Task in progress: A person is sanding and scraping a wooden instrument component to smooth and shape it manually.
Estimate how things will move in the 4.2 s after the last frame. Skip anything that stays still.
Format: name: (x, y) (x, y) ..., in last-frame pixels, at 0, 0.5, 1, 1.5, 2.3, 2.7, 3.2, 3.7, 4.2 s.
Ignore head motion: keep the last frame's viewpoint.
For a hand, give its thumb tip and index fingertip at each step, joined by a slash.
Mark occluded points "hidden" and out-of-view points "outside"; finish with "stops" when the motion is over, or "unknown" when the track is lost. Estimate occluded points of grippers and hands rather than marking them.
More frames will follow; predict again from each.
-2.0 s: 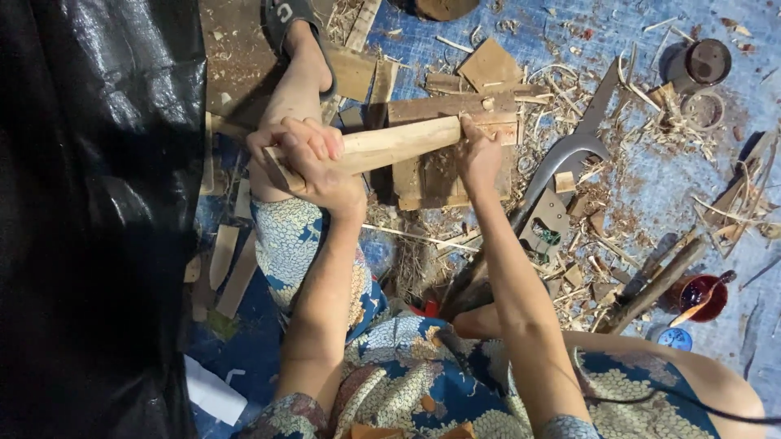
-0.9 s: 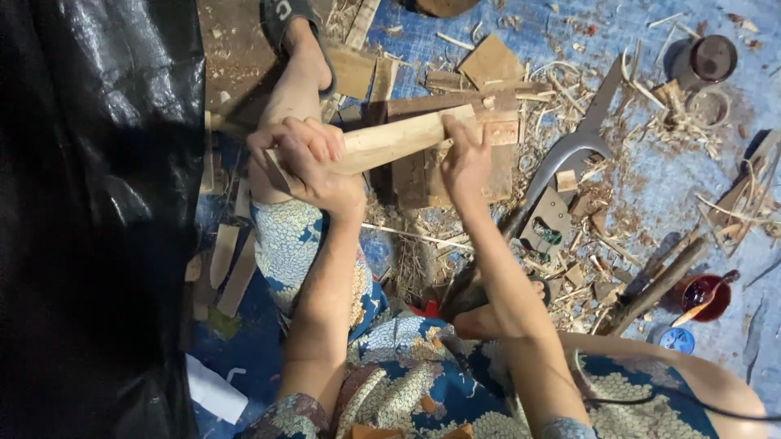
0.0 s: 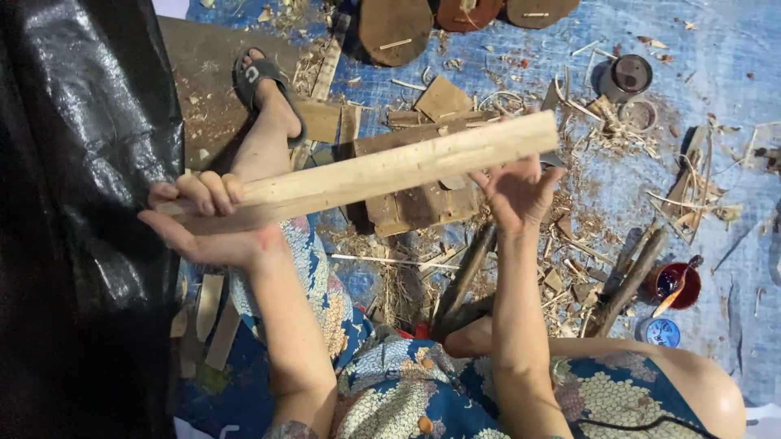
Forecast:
pale wooden slat: (366, 174) (379, 178) (444, 156) (425, 163) (384, 176) (378, 152) (381, 150) (401, 148) (393, 148)
left hand: (145, 217)/(167, 197) (149, 208)/(192, 169) (304, 158)/(274, 104) (337, 186)/(317, 118) (339, 180)/(356, 140) (251, 148)/(262, 150) (276, 146)/(257, 133) (318, 144)/(291, 128) (343, 158)/(304, 125)
right hand: (567, 164)/(530, 114) (568, 175)/(556, 156) (596, 150)/(611, 123) (559, 147)/(548, 136) (517, 149)/(498, 154) (502, 147)/(504, 145) (521, 147)/(504, 143) (535, 151)/(516, 144) (515, 147)/(503, 147)

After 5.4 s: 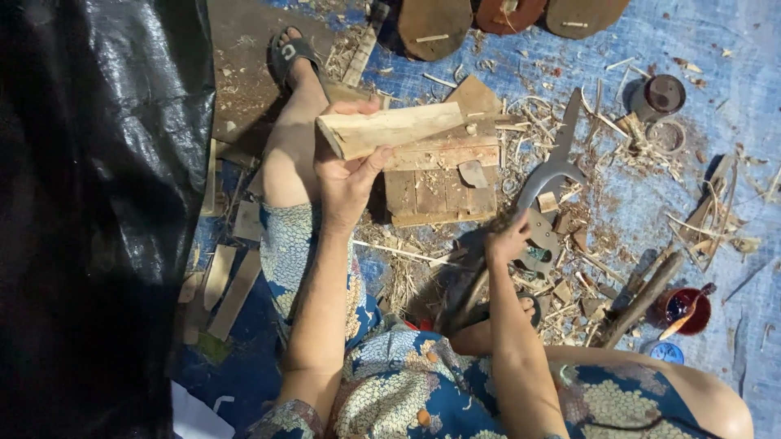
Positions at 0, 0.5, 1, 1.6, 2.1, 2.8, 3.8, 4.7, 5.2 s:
pale wooden slat: (393, 127) (394, 130) (394, 127) (394, 118) (460, 103) (408, 79) (407, 203) (409, 153) (441, 202)
curved billhook with wooden handle: (511, 222) (538, 208) (566, 210) (488, 233) (587, 259) (661, 243) (540, 237) (487, 268) (461, 285)
left hand: (395, 140)/(363, 111) (403, 143)/(368, 108) (408, 135)/(372, 104) (414, 123)/(377, 78) (484, 139)/(477, 78) (417, 97)/(409, 63) (424, 146)/(413, 151) (445, 151)/(427, 135) (446, 182)/(450, 181)
right hand: (496, 227)/(529, 205) (555, 178)/(542, 170) (598, 156)/(579, 145) (510, 170)/(468, 165) (601, 204)/(583, 167) (662, 208)/(634, 132) (548, 199)/(540, 197) (554, 188)/(474, 187) (454, 273)/(455, 295)

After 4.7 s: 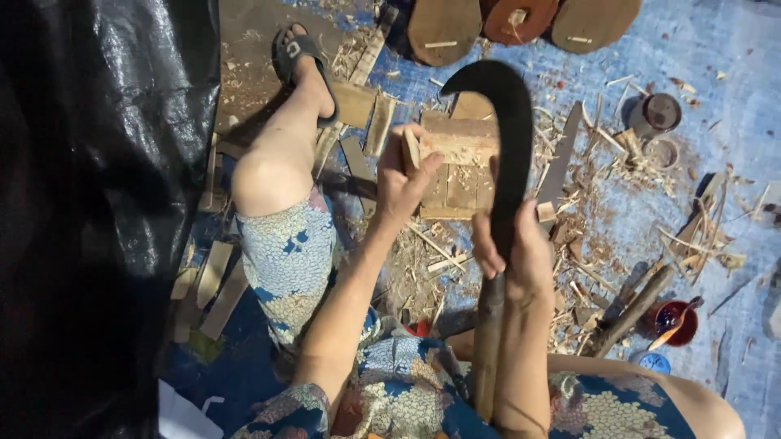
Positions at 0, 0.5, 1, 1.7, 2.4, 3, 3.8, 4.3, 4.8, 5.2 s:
pale wooden slat: (411, 154) (443, 199) (443, 203) (434, 193) (425, 196) (425, 197) (422, 198) (417, 186) (417, 190) (420, 193)
curved billhook with wooden handle: (500, 238) (475, 270) (470, 273) (462, 257) (456, 259) (456, 260) (454, 256) (443, 247) (445, 250) (451, 252)
left hand: (447, 153)/(429, 138) (448, 180)/(453, 179) (452, 189)/(450, 179) (447, 177)/(443, 182) (431, 176)/(440, 179) (421, 174)/(438, 178) (426, 176)/(443, 171) (422, 173)/(427, 179) (428, 178)/(424, 172) (412, 159)/(402, 184)
right hand: (552, 186)/(475, 185) (455, 267)/(454, 290) (442, 281)/(448, 279) (439, 260)/(439, 265) (434, 261)/(437, 269) (431, 264)/(435, 270) (425, 261)/(434, 268) (413, 239)/(422, 250) (412, 246)/(425, 261) (420, 257)/(429, 262)

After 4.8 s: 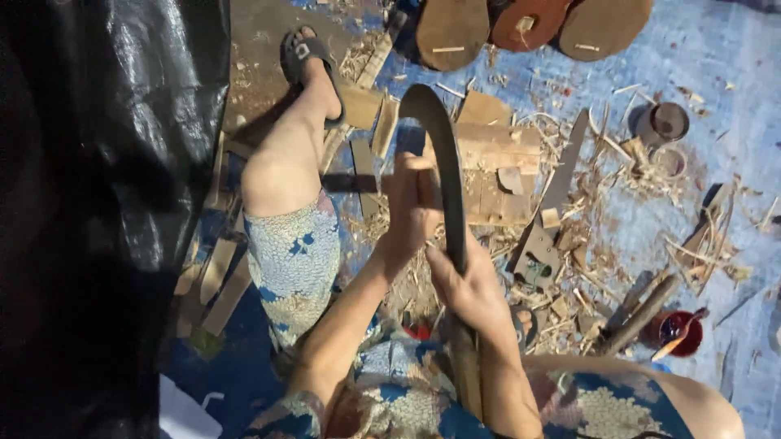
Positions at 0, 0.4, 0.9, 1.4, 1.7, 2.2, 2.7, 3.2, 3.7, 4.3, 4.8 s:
pale wooden slat: (430, 189) (432, 192) (431, 181) (415, 164) (426, 183) (412, 185) (409, 185) (414, 181) (403, 177) (410, 164) (410, 182)
curved billhook with wooden handle: (456, 250) (462, 253) (460, 241) (432, 231) (467, 237) (457, 246) (443, 253) (445, 246) (431, 239) (467, 234) (499, 238)
left hand: (441, 178)/(438, 171) (425, 159)/(415, 183) (421, 164)/(429, 176) (416, 158)/(422, 158) (420, 158)/(426, 174) (417, 165)/(420, 174) (413, 163)/(414, 174) (420, 164)/(421, 169) (409, 166)/(412, 166) (424, 178)/(438, 168) (414, 171)/(431, 183)
right hand: (424, 245)/(436, 261) (431, 256)/(440, 262) (433, 238)/(437, 241) (416, 216)/(418, 175) (445, 233)/(447, 240) (436, 244)/(437, 252) (418, 252)/(420, 253) (424, 237)/(417, 217) (396, 236)/(402, 194) (465, 214)/(456, 214) (506, 219)/(490, 213)

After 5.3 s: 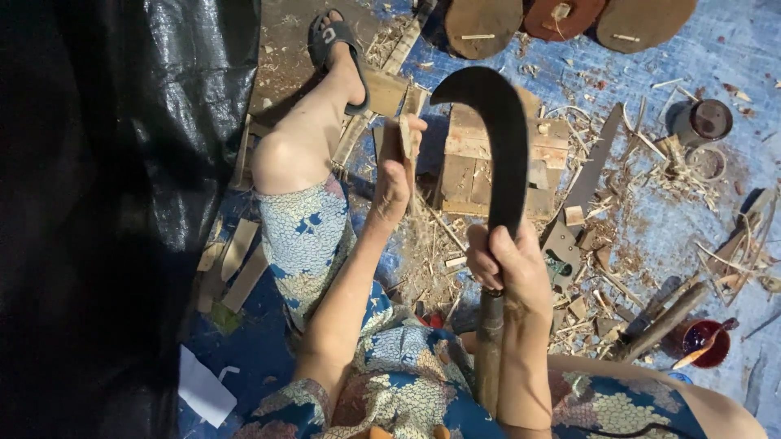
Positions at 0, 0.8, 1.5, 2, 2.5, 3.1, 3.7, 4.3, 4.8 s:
pale wooden slat: (408, 159) (415, 173) (413, 163) (403, 157) (399, 171) (404, 170) (392, 160) (381, 151) (371, 144)
curved billhook with wooden handle: (500, 238) (441, 237) (445, 233) (439, 236) (424, 232) (453, 220) (430, 231) (429, 230) (461, 217)
left hand: (384, 166)/(425, 123) (417, 150)/(416, 149) (433, 167)/(411, 142) (408, 158)/(405, 155) (390, 159)/(396, 170) (390, 158)/(405, 166) (380, 157)/(392, 175) (382, 156)/(396, 163) (338, 117)/(360, 107)
right hand: (503, 225)/(490, 211) (446, 222)/(424, 176) (442, 221)/(435, 173) (445, 217)/(426, 167) (425, 215)/(414, 167) (450, 178)/(447, 136) (431, 202)/(418, 162) (406, 226)/(401, 134) (470, 178)/(460, 141)

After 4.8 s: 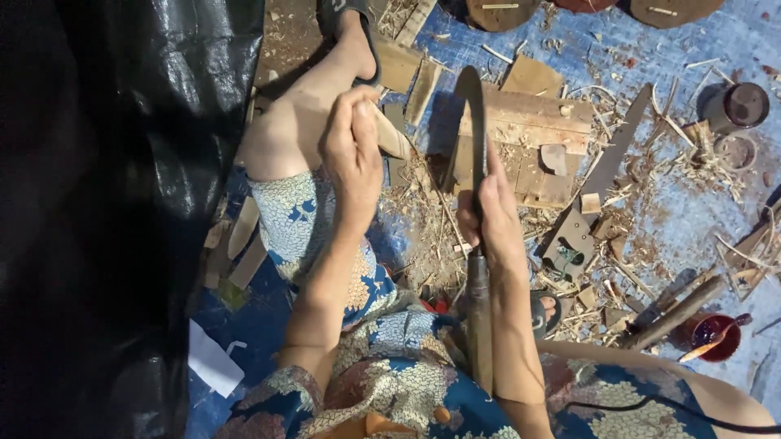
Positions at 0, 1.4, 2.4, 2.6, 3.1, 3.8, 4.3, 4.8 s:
pale wooden slat: (388, 134) (572, 144) (566, 156) (549, 160) (532, 178) (547, 192) (549, 175) (555, 179)
curved billhook with wooden handle: (478, 213) (538, 243) (569, 262) (540, 256) (553, 283) (549, 281) (537, 254) (551, 276)
left hand: (354, 104)/(378, 93) (561, 91)/(583, 71) (563, 163)/(577, 127) (550, 173)/(537, 150) (518, 181)/(508, 174) (548, 198)/(529, 181) (542, 193)/(532, 180) (549, 205)/(533, 181)
right hand: (491, 173)/(483, 132) (554, 221)/(562, 164) (606, 254)/(590, 174) (570, 250)/(552, 173) (593, 297)/(544, 200) (583, 288)/(543, 200) (552, 238)/(543, 173) (583, 284)/(563, 193)

